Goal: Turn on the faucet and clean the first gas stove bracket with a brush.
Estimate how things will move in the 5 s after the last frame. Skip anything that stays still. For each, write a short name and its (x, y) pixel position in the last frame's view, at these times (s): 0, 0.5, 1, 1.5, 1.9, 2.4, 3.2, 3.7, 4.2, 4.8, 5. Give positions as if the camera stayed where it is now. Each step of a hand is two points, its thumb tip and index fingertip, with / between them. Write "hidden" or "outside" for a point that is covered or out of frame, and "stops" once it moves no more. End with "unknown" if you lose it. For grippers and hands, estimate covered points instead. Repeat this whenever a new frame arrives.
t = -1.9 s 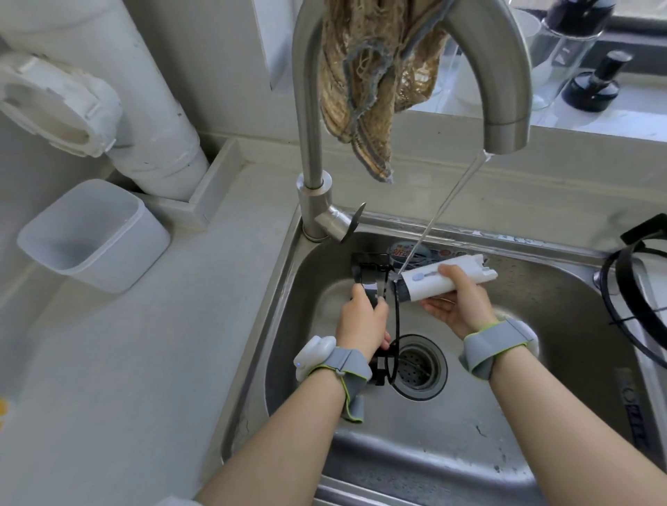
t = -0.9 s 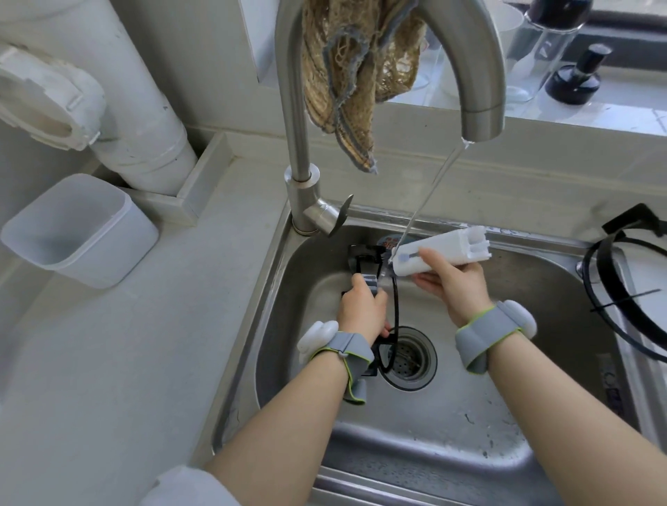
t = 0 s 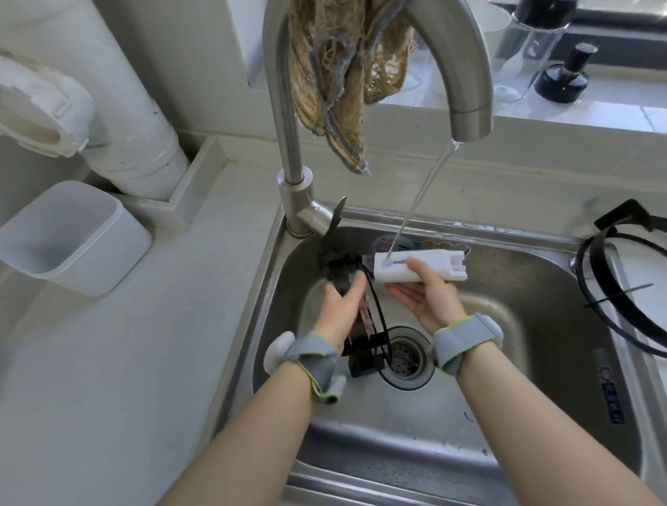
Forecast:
black ring-shaped gas stove bracket: (361, 313) (374, 309) (383, 308) (356, 313) (358, 304) (361, 299) (359, 296) (361, 298) (359, 301) (358, 338) (360, 326)
white cleaning brush with dark bristles: (416, 267) (434, 309) (427, 282) (451, 291) (427, 299) (431, 271) (426, 263) (421, 249) (447, 311) (407, 292) (419, 302)
left hand: (359, 270)/(354, 282) (321, 254)/(340, 286) (371, 247)/(383, 256) (368, 260)/(372, 292) (347, 270)/(359, 314) (354, 268)/(362, 312) (352, 267)/(357, 312) (352, 269)/(357, 311) (353, 268)/(363, 301) (337, 253)/(365, 281) (366, 252)/(379, 277)
right hand: (402, 264)/(401, 265) (420, 305)/(419, 304) (395, 285)/(405, 286) (437, 289)/(438, 284) (409, 299)/(417, 288) (414, 268)/(422, 261) (413, 256)/(411, 261) (408, 243)/(407, 250) (435, 308)/(439, 304) (407, 274)/(397, 279) (423, 283)/(403, 286)

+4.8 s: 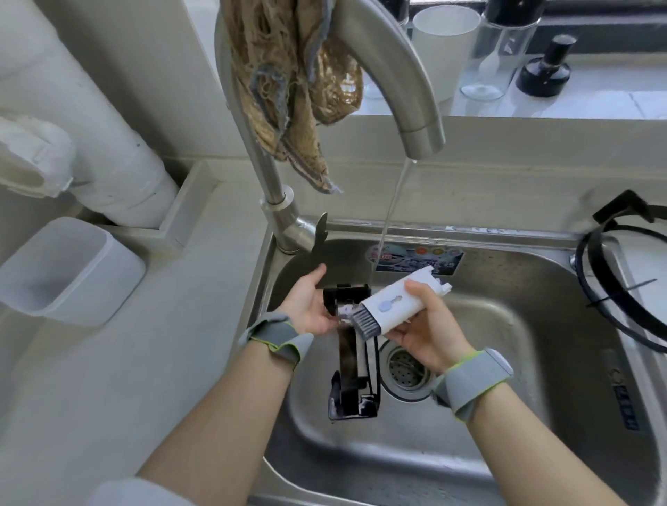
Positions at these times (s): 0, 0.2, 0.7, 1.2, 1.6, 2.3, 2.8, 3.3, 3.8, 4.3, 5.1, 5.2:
black ring-shaped gas stove bracket: (353, 352) (353, 340) (347, 317) (360, 311) (357, 310) (366, 320) (353, 316) (355, 315) (376, 362) (364, 322) (359, 312) (358, 312)
white cleaning brush with dark bristles: (399, 303) (410, 313) (418, 310) (435, 314) (427, 311) (401, 287) (417, 282) (415, 274) (408, 278) (427, 271) (446, 311) (435, 305)
left hand: (326, 267)/(358, 293) (355, 264)/(369, 288) (342, 272)/(352, 302) (350, 267)/(355, 303) (349, 266)/(354, 304) (361, 284)/(363, 325) (346, 284)/(346, 325) (348, 283)/(347, 323) (312, 277)/(344, 313) (341, 268)/(352, 283) (352, 267)/(359, 285) (353, 266)/(360, 285)
right hand: (398, 284)/(388, 289) (411, 293)/(393, 296) (411, 312)/(416, 296) (432, 312)/(435, 294) (423, 308)/(427, 293) (394, 282)/(395, 280) (414, 274)/(416, 274) (410, 267)/(411, 268) (418, 277)/(404, 284) (449, 263)/(426, 271) (443, 307)/(444, 300) (432, 302)/(432, 295)

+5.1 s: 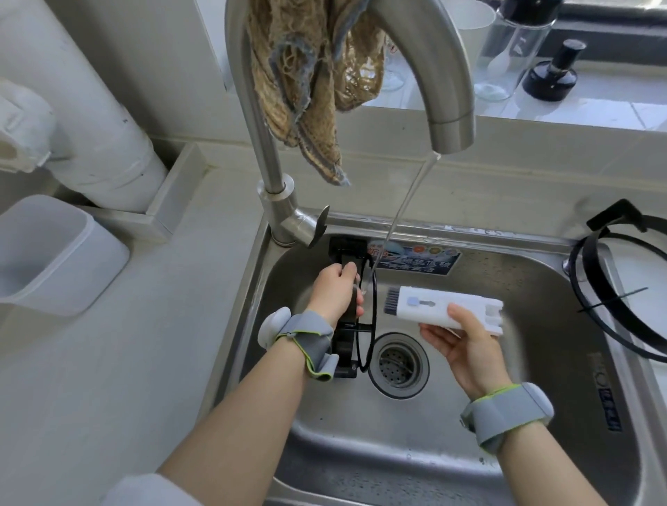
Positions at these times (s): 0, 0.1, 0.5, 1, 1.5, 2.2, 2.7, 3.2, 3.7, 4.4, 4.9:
black ring-shaped gas stove bracket: (355, 308) (355, 308) (350, 307) (350, 306) (350, 310) (339, 319) (365, 333) (353, 323) (352, 317) (347, 315) (348, 326)
white cleaning brush with dark bristles: (444, 310) (433, 304) (428, 310) (424, 288) (414, 273) (394, 287) (413, 261) (388, 280) (431, 312) (421, 299) (412, 282)
left hand: (350, 262)/(357, 281) (351, 261)/(358, 281) (346, 260)/(354, 279) (347, 261)/(355, 279) (342, 267)/(351, 287) (324, 275)/(336, 299) (350, 300)/(364, 336) (340, 285)/(351, 275) (347, 262)/(358, 284) (343, 261)/(348, 283) (344, 285)/(349, 310)
right hand: (441, 306)/(442, 299) (430, 301)/(430, 293) (430, 307)/(424, 304) (424, 286)/(421, 281) (413, 269)/(411, 269) (397, 279)/(395, 286) (422, 258)/(398, 267) (404, 265)/(376, 269) (430, 309)/(427, 301) (422, 291)/(416, 291) (416, 271)/(411, 281)

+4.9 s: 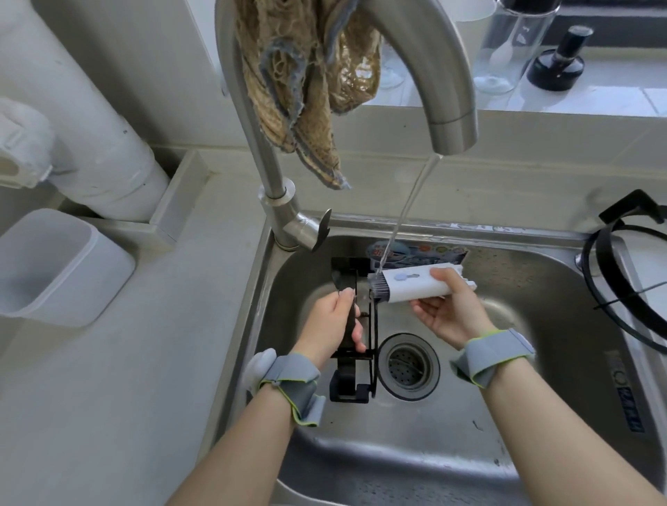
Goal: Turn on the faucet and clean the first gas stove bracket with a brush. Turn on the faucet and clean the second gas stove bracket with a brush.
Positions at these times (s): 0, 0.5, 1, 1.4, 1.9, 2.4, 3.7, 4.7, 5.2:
black ring-shaped gas stove bracket: (354, 330) (343, 341) (333, 341) (346, 340) (360, 341) (391, 345) (407, 328) (212, 336) (164, 361)
white cleaning brush with dark bristles: (419, 283) (419, 294) (411, 299) (440, 195) (420, 208) stops
left hand: (349, 288)/(355, 314) (327, 312)/(336, 336) (328, 312)/(308, 313) (343, 328)/(318, 300) (361, 333)/(340, 301) (387, 324)/(385, 344) (339, 293)/(339, 276) (132, 304)/(118, 305) (94, 340)/(95, 347)
right hand: (423, 271)/(418, 281) (423, 282)/(413, 294) (401, 298)/(403, 295) (440, 196)/(449, 190) (423, 266)/(414, 281) (408, 300)/(403, 307) (485, 329)/(463, 314) (307, 323)/(299, 308) (240, 325)/(245, 337)

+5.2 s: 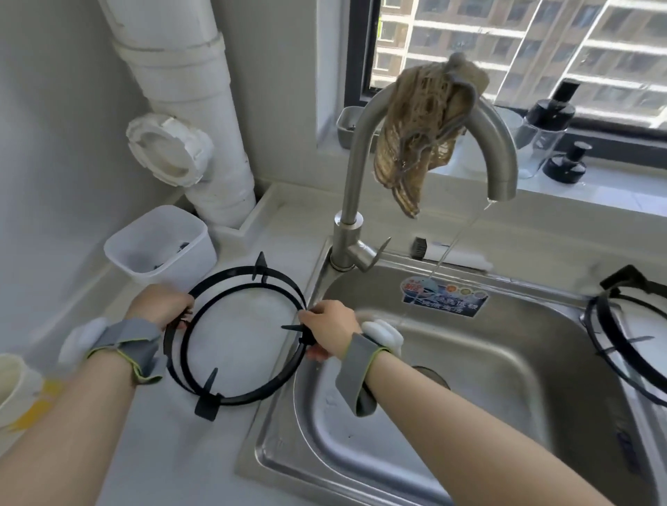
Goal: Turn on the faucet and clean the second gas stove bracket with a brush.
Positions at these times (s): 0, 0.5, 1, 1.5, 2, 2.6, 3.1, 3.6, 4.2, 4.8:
black ring-shaped gas stove bracket: (636, 339) (636, 339) (607, 346) (388, 388) (390, 377) (392, 376) (400, 386) (404, 390) stops
white cleaning brush with dark bristles: (450, 257) (450, 257) (450, 257) (450, 257) (450, 257) (452, 249) (398, 366) (407, 365) (408, 367) (393, 369)
left hand: (183, 310)/(186, 315) (366, 288)/(342, 291) (382, 341)/(369, 339) (361, 386)/(353, 369) (375, 402)/(366, 369) (374, 374)/(335, 353) (371, 392)/(350, 389) (374, 418)/(355, 344) stops
right hand: (304, 316)/(304, 328) outside/(597, 382) (604, 403)/(599, 397) (437, 419)/(431, 421) (435, 376)/(441, 384) (450, 259)/(472, 242) (388, 370)/(401, 375) (397, 375)/(406, 378) (397, 385)/(404, 376) (385, 389)/(392, 378)

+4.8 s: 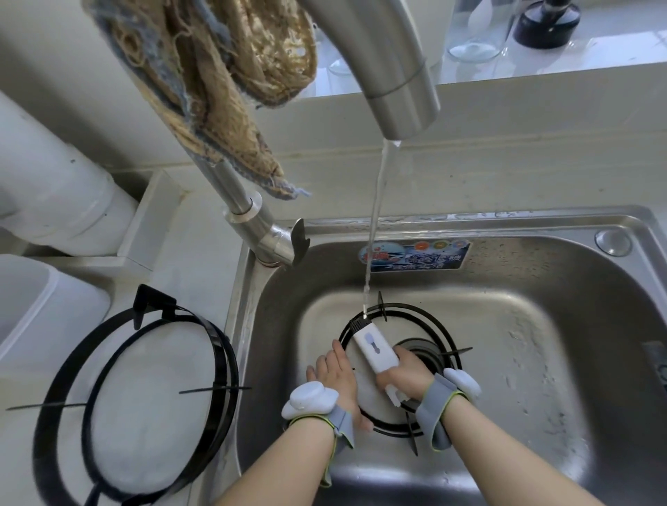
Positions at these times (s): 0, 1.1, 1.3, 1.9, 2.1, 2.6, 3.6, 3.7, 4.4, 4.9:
white cleaning brush with dark bristles: (377, 354) (374, 360) (374, 360) (374, 360) (374, 359) (388, 361) hidden hidden hidden hidden
right hand: (371, 383)/(380, 363) (373, 392)/(375, 368) (372, 391)/(376, 368) (373, 391)/(376, 368) (373, 392)/(376, 368) (387, 391)/(394, 365) unknown

